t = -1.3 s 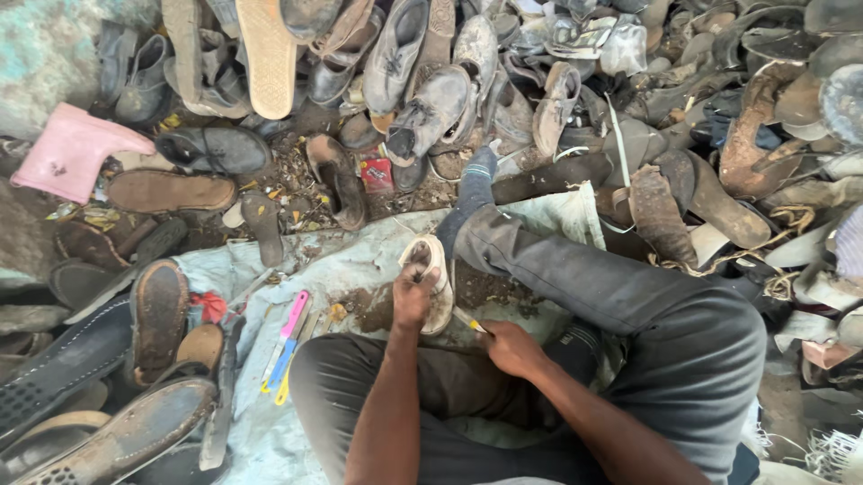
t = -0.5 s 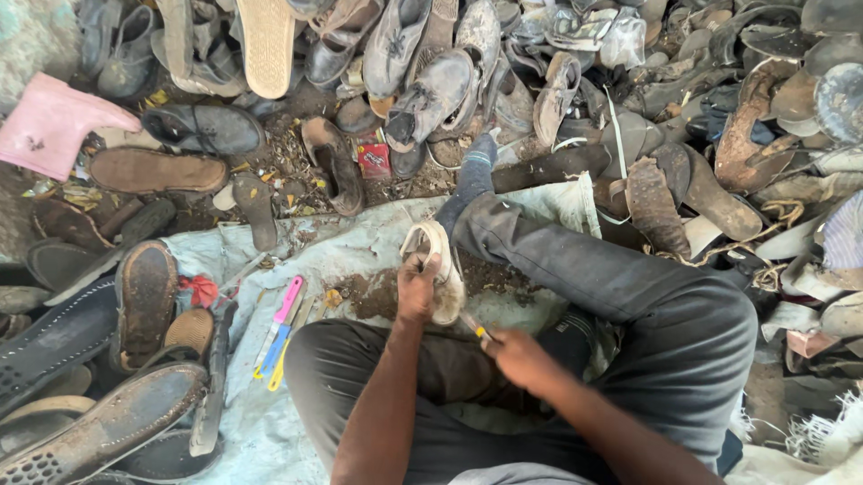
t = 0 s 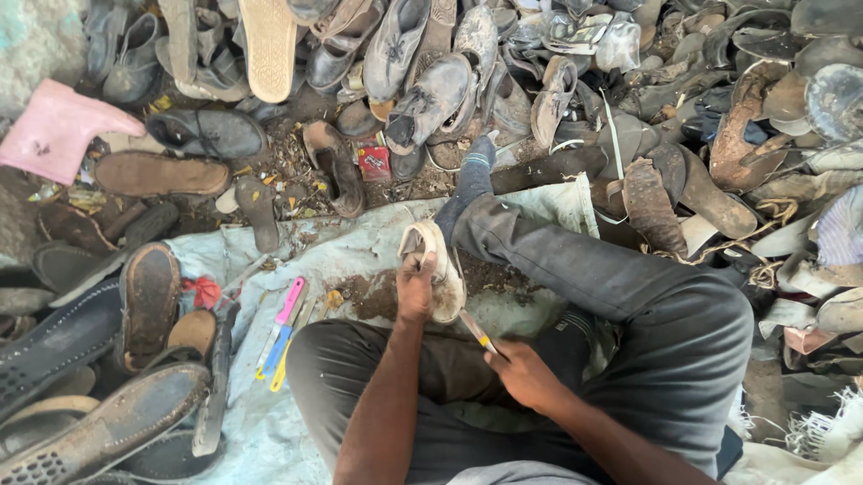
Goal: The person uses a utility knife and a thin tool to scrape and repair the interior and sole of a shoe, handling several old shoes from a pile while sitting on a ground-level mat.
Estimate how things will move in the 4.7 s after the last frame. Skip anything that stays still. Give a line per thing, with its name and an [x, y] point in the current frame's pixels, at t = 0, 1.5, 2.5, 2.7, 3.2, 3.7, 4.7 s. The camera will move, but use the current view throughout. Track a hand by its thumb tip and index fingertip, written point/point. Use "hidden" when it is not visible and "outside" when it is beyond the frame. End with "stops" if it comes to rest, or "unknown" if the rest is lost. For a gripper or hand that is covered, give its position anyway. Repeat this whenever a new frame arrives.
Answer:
yellow-handled knife: [484, 341] [492, 330] [491, 339] [485, 334] [487, 334] [473, 280] [476, 314]
small off-white shoe: [436, 271] [445, 274] [444, 279] [449, 276] [448, 283] [440, 289] [441, 300]
left hand: [433, 252]/[433, 261] [454, 278]/[425, 243] [477, 305]/[470, 300] [473, 294]/[471, 294] [451, 313]/[447, 311] [447, 267]/[424, 259] [435, 274]/[413, 267]
right hand: [487, 357]/[488, 351] [495, 348]/[500, 330] [491, 354]/[496, 342] [485, 351]/[490, 337] [489, 353]/[495, 330] [486, 297]/[482, 277] [497, 327]/[486, 315]

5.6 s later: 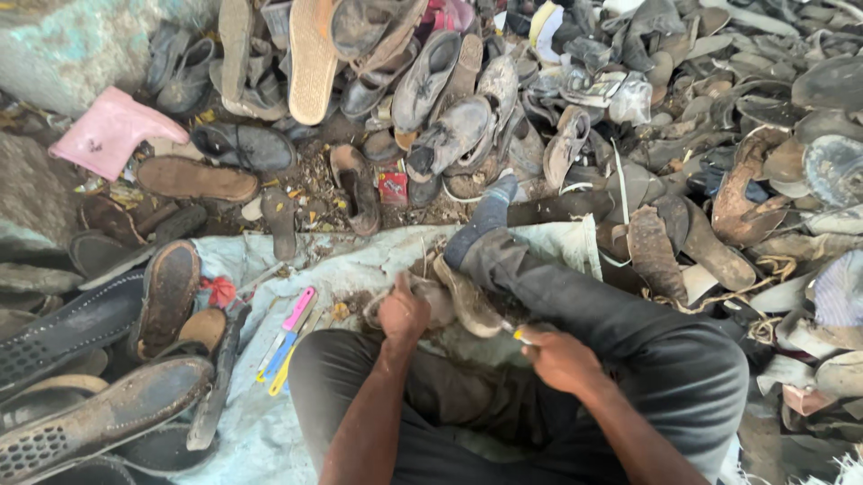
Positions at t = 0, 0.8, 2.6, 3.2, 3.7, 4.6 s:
yellow-handled knife: [518, 334] [507, 361] [466, 335] [466, 337] [462, 358] [467, 342]
small off-white shoe: [438, 302] [447, 314] [425, 288] [148, 285] hidden hidden
dusty brown-grey shoe: [566, 144] [566, 144] [566, 144] [566, 144] [566, 144] [388, 280]
left hand: [420, 292]/[402, 273] [443, 311]/[439, 281] [497, 243]/[481, 241] [208, 371]/[193, 343] [486, 236]/[479, 231] [412, 311]/[423, 306]
right hand: [525, 349]/[519, 326] [519, 385]/[504, 348] [475, 354]/[472, 329] [471, 359]/[473, 331] [468, 376]/[465, 356] [470, 358]/[468, 345]

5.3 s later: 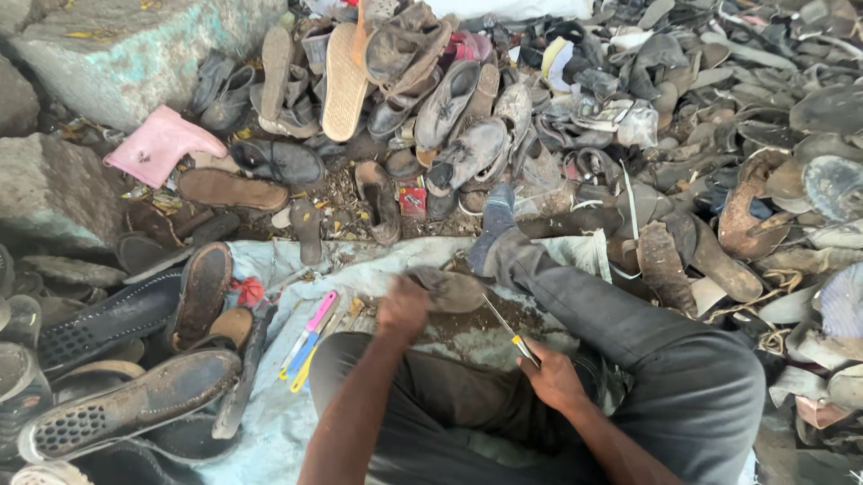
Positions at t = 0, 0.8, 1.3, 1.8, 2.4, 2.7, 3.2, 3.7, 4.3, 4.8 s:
yellow-handled knife: [516, 341] [456, 326] [491, 348] [503, 326] [467, 319] [483, 341] [474, 335] [463, 327] [452, 354] [469, 363]
dusty brown-grey shoe: [442, 290] [444, 298] [454, 281] [449, 286] [442, 291] [443, 292] [441, 290] [443, 293] [446, 291] [462, 294]
left hand: [424, 300]/[420, 291] [460, 319]/[461, 309] [468, 311]/[470, 300] [460, 316]/[462, 309] [451, 323]/[448, 319] [448, 320]/[448, 319] [450, 316]/[448, 311] [450, 312]/[448, 307] [454, 308]/[450, 299] [478, 318]/[476, 314]
right hand: [518, 358]/[521, 334] [464, 350]/[466, 326] [496, 370]/[501, 347] [508, 339]/[513, 331] [472, 331]/[480, 330] [485, 355]/[493, 351] [479, 353]/[486, 347] [466, 333]/[466, 344] [453, 360]/[448, 369] [460, 373]/[458, 377]

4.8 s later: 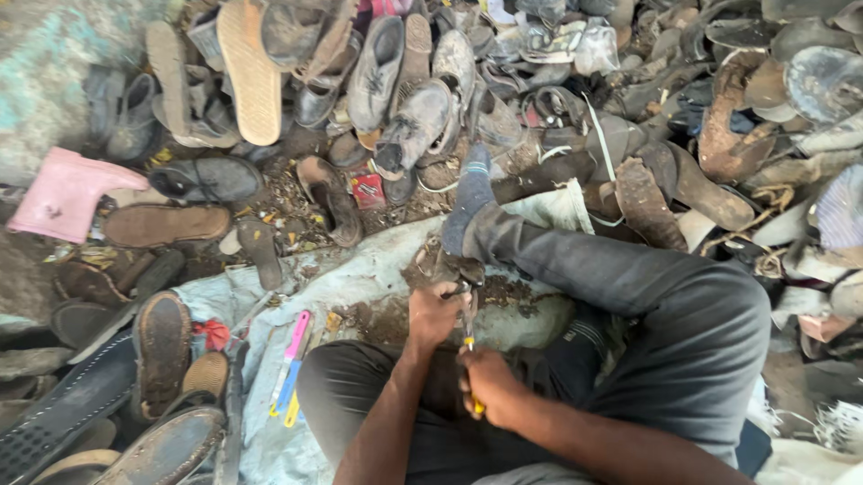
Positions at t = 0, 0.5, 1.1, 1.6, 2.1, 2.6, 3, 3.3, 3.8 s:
yellow-handled knife: [468, 342] [485, 337] [478, 348] [504, 359] [501, 333] [511, 319] [490, 331] [487, 324] [494, 312]
dusty brown-grey shoe: [445, 276] [468, 283] [476, 282] [468, 287] [461, 284] [454, 290] stops
left hand: [467, 296]/[465, 292] [484, 296]/[482, 291] [483, 287]/[484, 285] [472, 326]/[468, 327] [460, 310]/[453, 290] [454, 309]/[450, 301] [451, 309]/[441, 291] [451, 316]/[442, 292] [451, 313]/[452, 304]
right hand: [461, 354]/[460, 359] [474, 353]/[471, 360] [469, 354]/[463, 363] [499, 368]/[504, 377] [505, 341]/[504, 350] [514, 334]/[508, 325] [494, 340]/[494, 343] [495, 336]/[488, 321] [497, 328]/[496, 313]

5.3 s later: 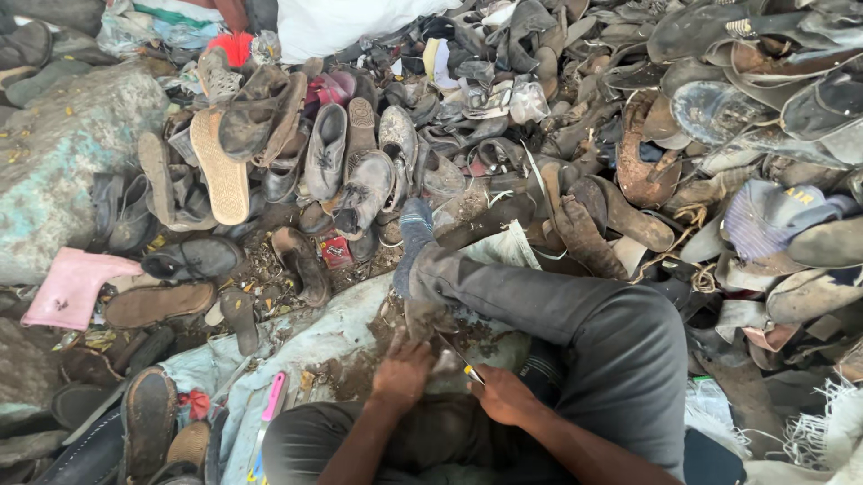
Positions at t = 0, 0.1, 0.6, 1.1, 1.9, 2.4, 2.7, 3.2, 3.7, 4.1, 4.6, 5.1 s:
yellow-handled knife: [469, 370] [476, 375] [495, 355] [472, 351] [450, 349] [452, 380] [464, 365] [469, 352] [439, 340] [447, 354] [438, 357] [456, 398]
dusty brown-grey shoe: [430, 330] [426, 335] [387, 334] [390, 337] [392, 336] [386, 334] [391, 342] [403, 337] [398, 346] [399, 345] [390, 345] [401, 331]
left hand: [426, 374]/[432, 360] [436, 382]/[439, 369] [435, 324]/[424, 319] [432, 317]/[424, 324] [427, 315]/[428, 328] [413, 311]/[414, 312] [411, 300]/[412, 311] [433, 328]/[424, 324] [422, 332]/[412, 335] [424, 331]/[416, 332] [418, 332]/[408, 330] [432, 345]/[406, 320]
right hand: [470, 386]/[476, 378] [476, 387]/[481, 375] [498, 368]/[501, 352] [473, 363]/[477, 355] [449, 359]/[453, 359] [451, 382]/[454, 383] [464, 375]/[467, 369] [470, 365]/[475, 360] [440, 350]/[445, 346] [444, 359]/[447, 356] [446, 373]/[449, 375] [458, 409]/[459, 402]

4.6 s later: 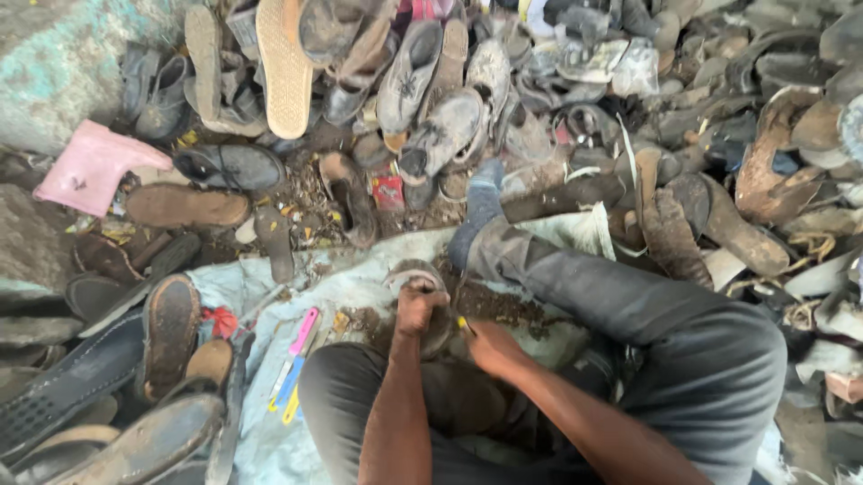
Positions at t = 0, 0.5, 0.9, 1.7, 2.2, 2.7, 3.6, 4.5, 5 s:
yellow-handled knife: [461, 322] [475, 366] [500, 333] [493, 355] [498, 357] [492, 353] [474, 339] [470, 293] [483, 308]
dusty brown-grey shoe: [423, 302] [433, 289] [447, 282] [443, 291] [457, 298] [462, 291] [458, 298] [443, 300] [447, 303]
left hand: [451, 294]/[442, 290] [459, 309]/[438, 278] [482, 293]/[446, 274] [470, 288]/[440, 277] [464, 279]/[443, 277] [441, 277]/[445, 275] [416, 281]/[423, 278] [441, 278]/[430, 277] [445, 285]/[439, 290]
right hand: [467, 339]/[468, 341] [477, 378]/[476, 370] [501, 346]/[503, 344] [494, 366]/[499, 366] [499, 378]/[502, 370] [492, 370]/[491, 375] [467, 347]/[474, 337] [478, 310]/[472, 283] [490, 324]/[481, 293]

